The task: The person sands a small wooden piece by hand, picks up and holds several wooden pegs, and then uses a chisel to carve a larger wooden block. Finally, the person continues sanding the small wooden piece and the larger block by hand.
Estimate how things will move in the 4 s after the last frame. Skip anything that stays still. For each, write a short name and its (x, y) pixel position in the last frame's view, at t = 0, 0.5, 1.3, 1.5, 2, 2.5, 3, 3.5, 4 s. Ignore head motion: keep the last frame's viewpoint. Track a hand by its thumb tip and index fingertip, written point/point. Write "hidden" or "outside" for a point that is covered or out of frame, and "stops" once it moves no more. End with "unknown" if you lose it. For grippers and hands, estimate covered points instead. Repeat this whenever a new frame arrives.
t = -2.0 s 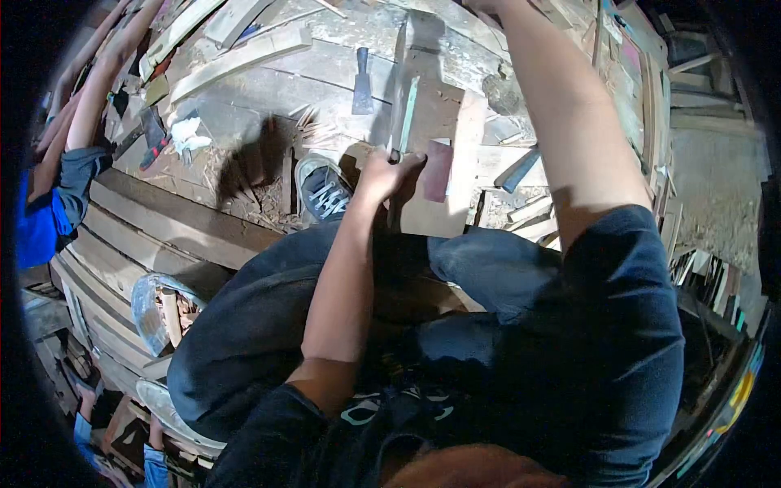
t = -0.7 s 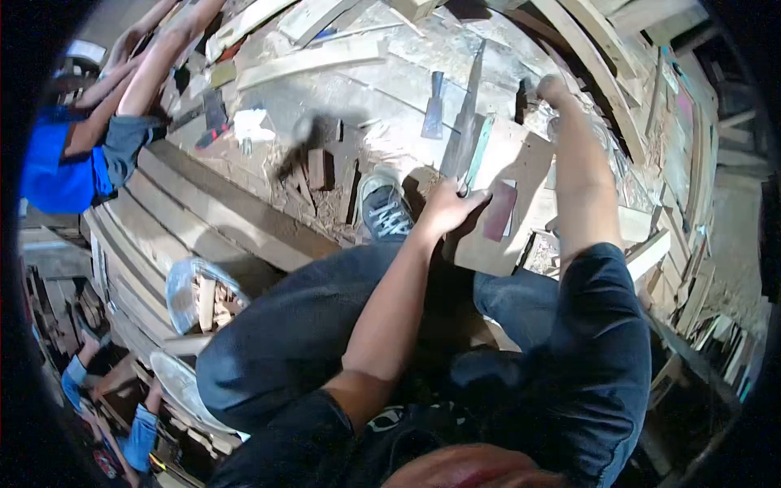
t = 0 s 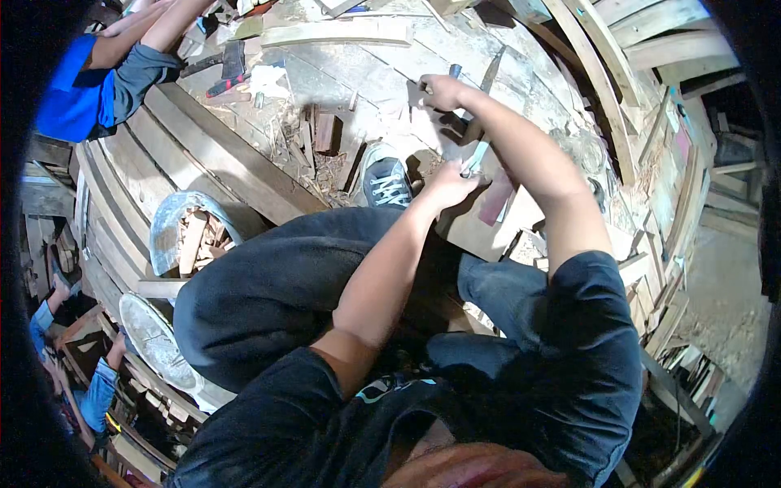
small wooden peg: hidden hidden hidden hidden (468, 170) (484, 174) (480, 170) (483, 164) (476, 169)
left hand: (485, 179)/(474, 172) (484, 179)/(474, 171) (486, 178)/(476, 180) (490, 178)/(480, 181) (466, 151)/(464, 160) (484, 177)/(482, 167) (479, 173)/(476, 176) (479, 167)/(478, 167) (475, 167)/(470, 168)
right hand: (425, 99)/(424, 91) (568, 129)/(564, 141) (542, 198)/(535, 192) (549, 206)/(548, 193) (543, 209)/(547, 193) (490, 203)/(498, 174) (491, 202)/(499, 180) stops

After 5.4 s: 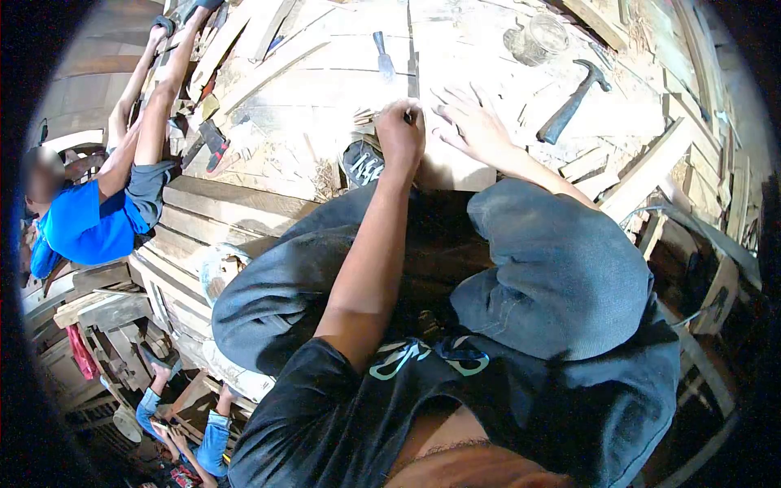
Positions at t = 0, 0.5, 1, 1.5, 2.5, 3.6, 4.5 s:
small wooden peg: (417, 109) (416, 106) (418, 110) (420, 112) (416, 100) (419, 105) (445, 88)
left hand: (417, 107)/(415, 103) (417, 104)/(417, 103) (418, 108)/(418, 109) (417, 109)/(416, 108) (417, 99)/(413, 102) (416, 103)/(413, 105) (439, 94)/(435, 82)
right hand: (443, 134)/(440, 109) (441, 133)/(440, 110) (441, 132)/(439, 110) (443, 133)/(439, 110) (443, 133)/(439, 108) (442, 133)/(439, 110) (462, 87)/(456, 85)

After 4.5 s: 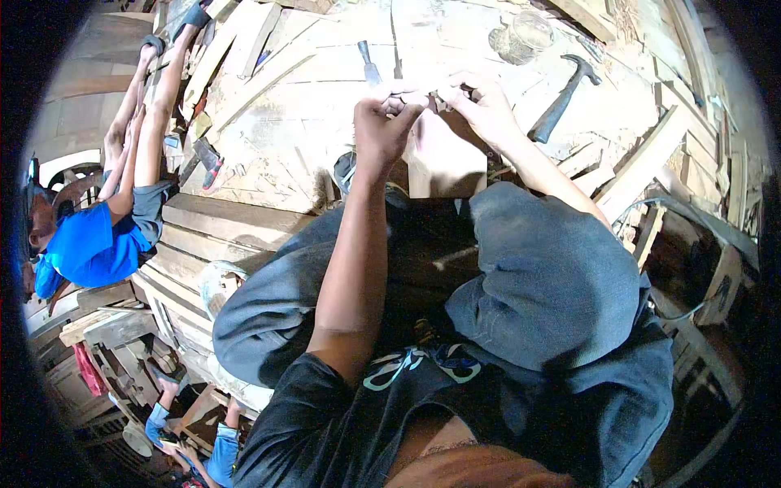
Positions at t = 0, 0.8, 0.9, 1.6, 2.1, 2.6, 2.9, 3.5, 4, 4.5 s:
small wooden peg: (427, 96) (426, 96) (424, 96) (427, 109) (431, 108) (429, 107) (413, 103) (406, 118) (406, 118) (392, 123)
left hand: (421, 103)/(416, 91) (411, 101)/(409, 94) (408, 103)/(404, 97) (425, 106)/(421, 80) (429, 104)/(425, 84) (419, 100)/(417, 87) (394, 101)/(395, 101) (401, 121)/(396, 118) (400, 123)/(397, 121) (382, 125)/(380, 123)
right hand: (443, 94)/(438, 92) (451, 98)/(446, 98) (448, 102)/(443, 100) (438, 125)/(438, 118) (440, 123)/(439, 116) (441, 121)/(439, 113) (446, 114)/(442, 109) (450, 157)/(426, 133) stops

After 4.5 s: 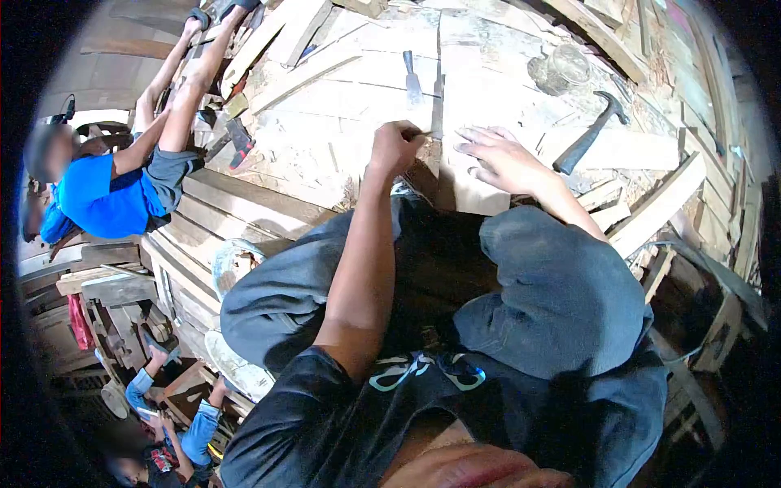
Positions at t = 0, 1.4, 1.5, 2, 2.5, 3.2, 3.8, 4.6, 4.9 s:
small wooden peg: hidden hidden hidden hidden (425, 109) (432, 128) stops
left hand: (419, 135)/(417, 132) (363, 142)/(361, 145) (367, 133)/(366, 137) (396, 119)/(397, 117) (423, 113)/(423, 114) (430, 127)/(426, 133) stops
right hand: (480, 171)/(461, 148) (477, 163)/(467, 154) (475, 163)/(465, 156) (473, 154)/(466, 147) (461, 140)/(457, 116) (452, 146)/(447, 116) stops

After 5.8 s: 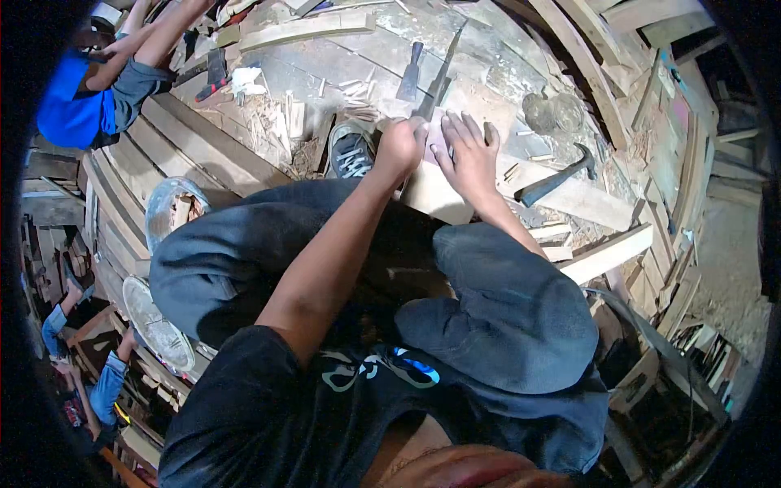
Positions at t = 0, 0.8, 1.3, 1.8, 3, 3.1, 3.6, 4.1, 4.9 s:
small wooden peg: (426, 127) (426, 130) (426, 131) (428, 124) (431, 124) (427, 131) (422, 136) (459, 105) (457, 132)
left hand: (427, 127)/(425, 126) (428, 129)/(420, 134) (427, 129)/(420, 134) (427, 127)/(419, 124) (431, 127)/(423, 126) (427, 131)/(420, 130) (417, 126)/(413, 122) (453, 114)/(460, 101) (294, 132)/(297, 127)
right hand: (437, 148)/(448, 122) (436, 153)/(449, 124) (436, 153)/(449, 123) (436, 152)/(451, 125) (437, 153)/(450, 126) (437, 153)/(451, 126) (437, 153)/(451, 128) (471, 114)/(467, 108) (474, 136)/(469, 128)

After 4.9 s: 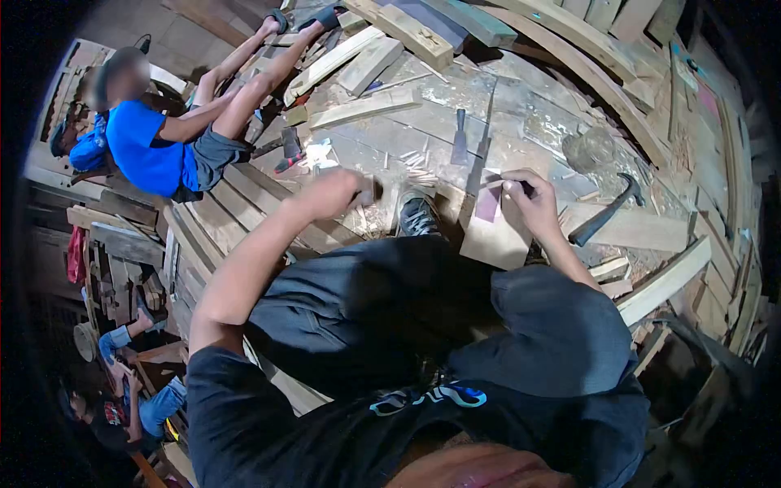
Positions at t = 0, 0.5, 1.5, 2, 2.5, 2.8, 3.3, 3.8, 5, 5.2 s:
small wooden peg: (493, 184) (489, 182) (472, 177) (480, 196) stops
left hand: (363, 197)/(365, 193) (381, 189)/(380, 184) (470, 182)/(469, 184) (474, 209)/(472, 200) (475, 201)/(473, 200) stops
right hand: (507, 185)/(502, 179) (500, 194)/(495, 185) (490, 207)/(494, 180) (488, 214)/(492, 185) stops

